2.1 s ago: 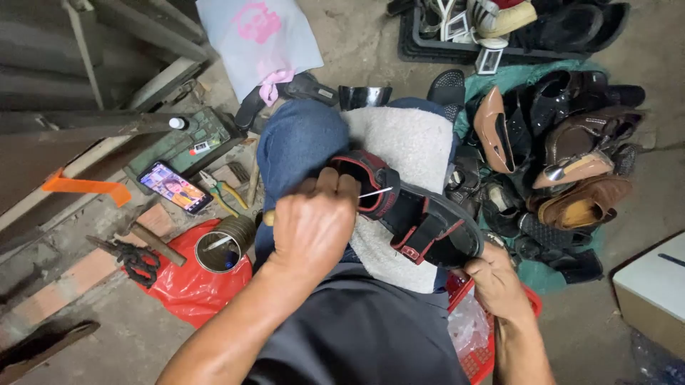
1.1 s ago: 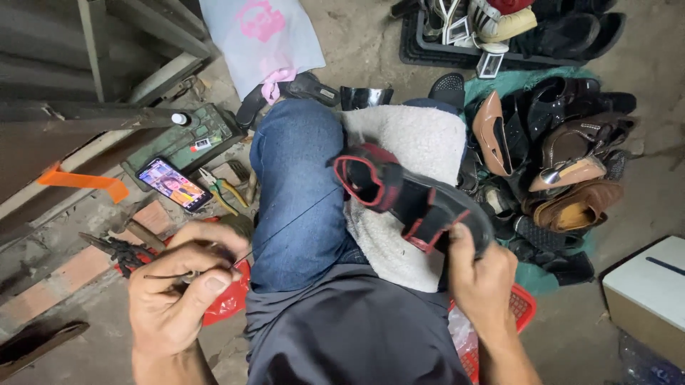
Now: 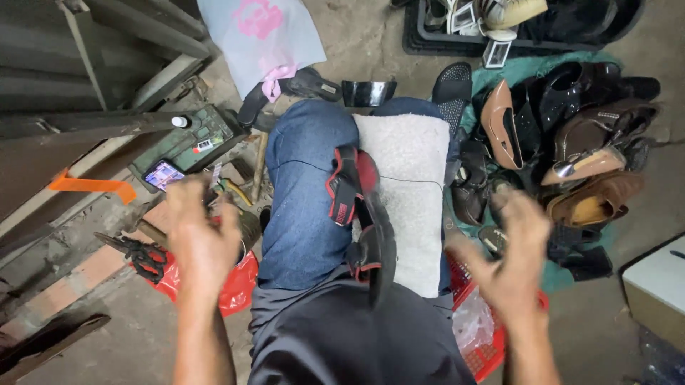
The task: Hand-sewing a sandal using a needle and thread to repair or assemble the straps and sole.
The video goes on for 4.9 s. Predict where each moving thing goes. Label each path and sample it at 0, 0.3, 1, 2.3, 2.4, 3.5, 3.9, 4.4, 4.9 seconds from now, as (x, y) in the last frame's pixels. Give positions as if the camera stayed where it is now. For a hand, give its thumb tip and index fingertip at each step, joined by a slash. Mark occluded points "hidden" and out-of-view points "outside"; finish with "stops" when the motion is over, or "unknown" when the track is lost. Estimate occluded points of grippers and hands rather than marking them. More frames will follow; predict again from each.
black sandal with red trim: (366, 219) (386, 213) (446, 210) (447, 210) (446, 215) (379, 236) (351, 242) (361, 243) (363, 244)
sewing awl with wooden handle: (214, 187) (296, 206) (382, 223) (376, 207) (369, 209) (346, 201) hidden hidden hidden
black sewing thread: (305, 164) (303, 170) (303, 170) (303, 170) (303, 170) (303, 170) (303, 170) (392, 205) (391, 201)
left hand: (222, 201)/(215, 186) (297, 220)/(298, 186) (353, 254)/(385, 223) (373, 243)/(399, 198) (376, 238)/(395, 195) (365, 186)/(349, 201) (323, 205)/(333, 200) (335, 209)/(336, 215) (335, 214)/(337, 220)
right hand: (450, 243)/(486, 203) (381, 262)/(420, 205) (495, 231)/(487, 183) (493, 229)/(486, 176) (486, 243)/(488, 184) (410, 288)/(413, 229) (370, 316)/(382, 247) (398, 212)/(397, 203) (397, 213)/(390, 202)

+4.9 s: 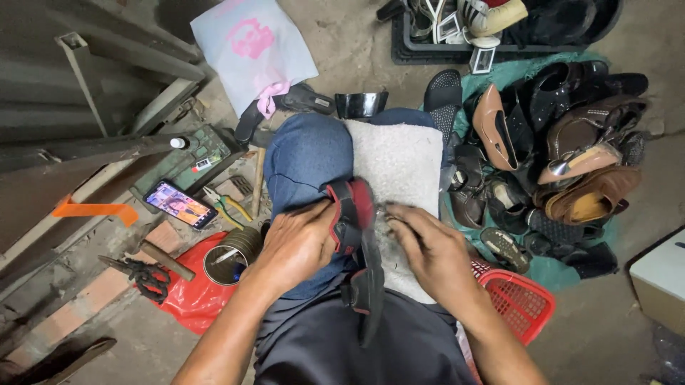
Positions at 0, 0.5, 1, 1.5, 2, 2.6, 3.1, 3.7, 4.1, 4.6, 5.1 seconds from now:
black sandal with red trim: (360, 255) (361, 250) (363, 248) (361, 243) (366, 251) (363, 250) (377, 242) (387, 239) (382, 238) (374, 239) (401, 236)
sewing awl with wooden handle: hidden hidden hidden (265, 248) (285, 230) (315, 240) (329, 247) (350, 223) (359, 219) (329, 231) (340, 226)
black sewing thread: (383, 212) (390, 231) (338, 206) (301, 189) (297, 185) (282, 188) (282, 188) (269, 189) (280, 186) (270, 183) (275, 187)
left hand: (330, 227)/(333, 233) (332, 224)/(333, 231) (331, 240)/(318, 225) (285, 250)/(250, 252) (304, 229)/(281, 248) (319, 237)/(318, 238) (304, 230)/(320, 206) (335, 208)/(333, 215) (324, 220)/(335, 218) (318, 220)/(319, 221) (332, 218)/(345, 208)
right hand: (390, 223)/(382, 213) (413, 226)/(373, 186) (407, 206)/(360, 198) (389, 227)/(368, 200) (419, 278)/(403, 268) (366, 354)/(392, 236) (399, 325)/(402, 266) (423, 312)/(417, 282) (399, 317)/(404, 292) (391, 320)/(409, 297) (457, 278)/(437, 265)

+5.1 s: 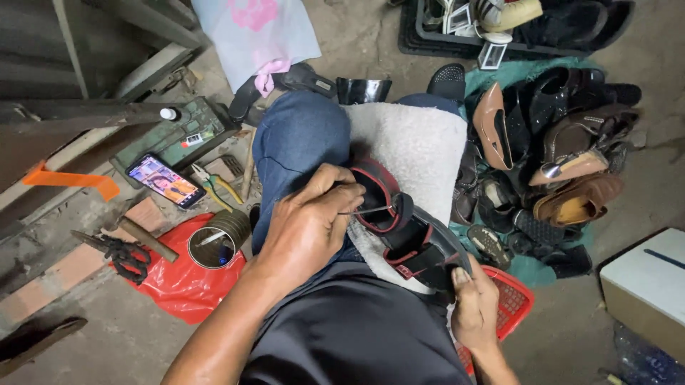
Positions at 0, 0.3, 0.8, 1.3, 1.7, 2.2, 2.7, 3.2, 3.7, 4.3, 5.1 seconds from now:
black sandal with red trim: (409, 227) (408, 229) (398, 224) (372, 231) (370, 225) (370, 237) (366, 240) (366, 236) (373, 234) (380, 235) (379, 246)
sewing awl with wooden handle: (355, 212) (366, 215) (363, 212) (334, 206) (314, 216) (313, 241) (219, 259) (334, 212) (344, 223) (349, 223) (362, 235)
black sewing thread: (287, 166) (288, 169) (300, 170) (303, 169) (305, 168) (305, 182) (305, 223) (415, 215) (385, 212) (374, 216) (402, 259)
left hand: (347, 203)/(362, 194) (345, 208)/(355, 200) (353, 206)/(343, 203) (331, 214)/(319, 212) (336, 222)/(339, 220) (346, 239)/(338, 239) (225, 259)/(240, 246) (331, 209)/(340, 189) (337, 219)/(344, 208) (334, 223)/(348, 205) (346, 236)/(345, 227)
right hand: (462, 271)/(441, 258) (462, 270)/(447, 242) (441, 277)/(432, 262) (408, 305)/(426, 264) (395, 311)/(416, 261) (378, 327)/(403, 272) (454, 279)/(446, 284) (475, 233)/(488, 220) (385, 213)/(391, 212) (438, 223)/(432, 235) (431, 275)/(430, 288)

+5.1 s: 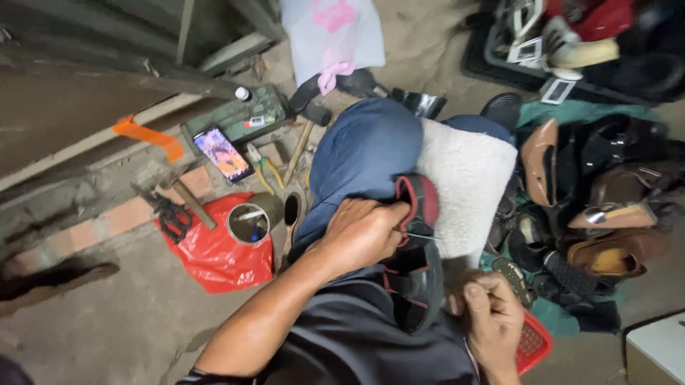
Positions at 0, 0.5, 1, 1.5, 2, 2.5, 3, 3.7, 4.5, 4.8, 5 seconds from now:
black sandal with red trim: (415, 252) (391, 275) (396, 295) (406, 299) (431, 234) (453, 204) (447, 207) (442, 206) (384, 224) stops
sewing awl with wooden handle: (409, 234) (354, 319) outside (292, 349) (334, 228) (390, 161) (448, 170) (424, 180) (361, 186) (367, 171) (380, 160)
left hand: (393, 232)/(393, 224) (359, 315)/(351, 332) outside (332, 343)/(324, 323) (350, 218)/(362, 209) (386, 178)/(391, 160) (425, 188)/(447, 168) (421, 199)/(443, 175) (385, 184)/(367, 191) (390, 173)/(382, 179) (407, 162)/(396, 170)
right hand: (473, 284)/(468, 297) (397, 378)/(435, 307) (436, 383)/(421, 340) (449, 383)/(429, 333) (510, 316)/(473, 248) (497, 199)/(489, 196) (490, 204)/(488, 187) (480, 213)/(481, 209) (421, 229)/(453, 190) (425, 218)/(459, 175) (425, 239)/(441, 189)

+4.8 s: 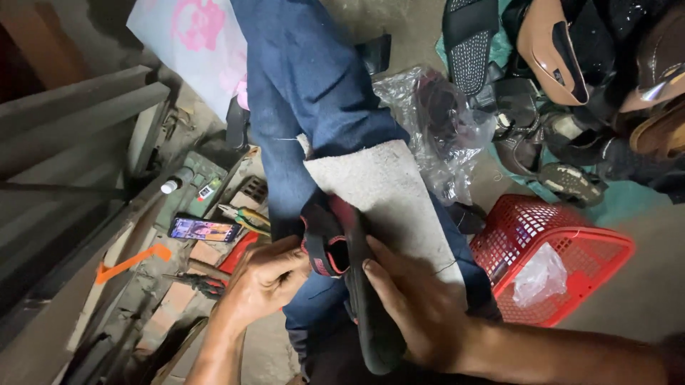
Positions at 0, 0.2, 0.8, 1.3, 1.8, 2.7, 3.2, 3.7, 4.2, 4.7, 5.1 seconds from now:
black sandal with red trim: (353, 273) (350, 272) (338, 281) (353, 278) (359, 277) (358, 275) (357, 271) (356, 271) (363, 266) (363, 266) (402, 251)
sewing awl with wooden handle: (283, 278) (285, 270) (284, 280) hidden hidden hidden hidden (281, 294) (293, 277) (283, 288) (301, 293)
black sewing thread: (447, 265) (447, 265) (447, 265) (372, 242) (380, 259) (406, 284) (402, 286) (311, 272) (321, 291) (319, 302) (319, 302)
left hand: (312, 260)/(307, 271) (320, 247)/(312, 263) (302, 264)/(303, 278) (318, 272)/(312, 291) (320, 273)/(322, 281) (314, 277)/(321, 259) (333, 265)/(318, 258) (300, 290)/(280, 290) (302, 282)/(291, 303) (301, 285)/(303, 284) (307, 304)/(315, 293)
right hand: (362, 315)/(371, 266) (381, 317)/(369, 268) (373, 371)/(356, 299) (377, 266)/(366, 259) (382, 288)/(371, 283) (438, 252)/(348, 248) (415, 252)/(341, 243) (399, 255)/(346, 244) (409, 307)/(393, 291) outside/(381, 308) (443, 298)/(433, 248)

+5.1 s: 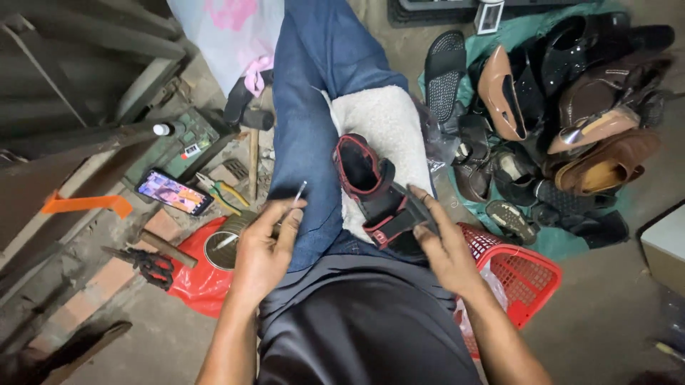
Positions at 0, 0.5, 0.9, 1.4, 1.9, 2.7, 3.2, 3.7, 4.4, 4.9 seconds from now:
black sandal with red trim: (383, 199) (392, 199) (395, 192) (393, 182) (387, 184) (341, 187) (336, 206) (336, 199) (347, 206) (347, 206)
sewing awl with wooden handle: (293, 203) (325, 206) (350, 194) (344, 178) (355, 176) (209, 197) (302, 189) (294, 205) (227, 202) (219, 258)
black sewing thread: (304, 226) (304, 226) (304, 226) (304, 226) (304, 226) (304, 226) (304, 226) (368, 194) (422, 221) (377, 191)
left hand: (297, 215)/(307, 206) (337, 198)/(347, 189) (344, 188)/(343, 204) (348, 175)/(339, 193) (348, 185)/(344, 187) (215, 207)/(211, 203) (297, 196)/(298, 186) (296, 205)/(303, 187) (226, 225)/(227, 202) (225, 257)/(226, 258)
right hand: (418, 227)/(414, 183) (442, 226)/(428, 179) (446, 232)/(434, 187) (445, 220)/(437, 181) (436, 213)/(429, 176) (374, 209)/(377, 172) (359, 244)/(364, 197) (393, 212)/(424, 231) (509, 200)/(524, 214) (347, 272)/(371, 200)

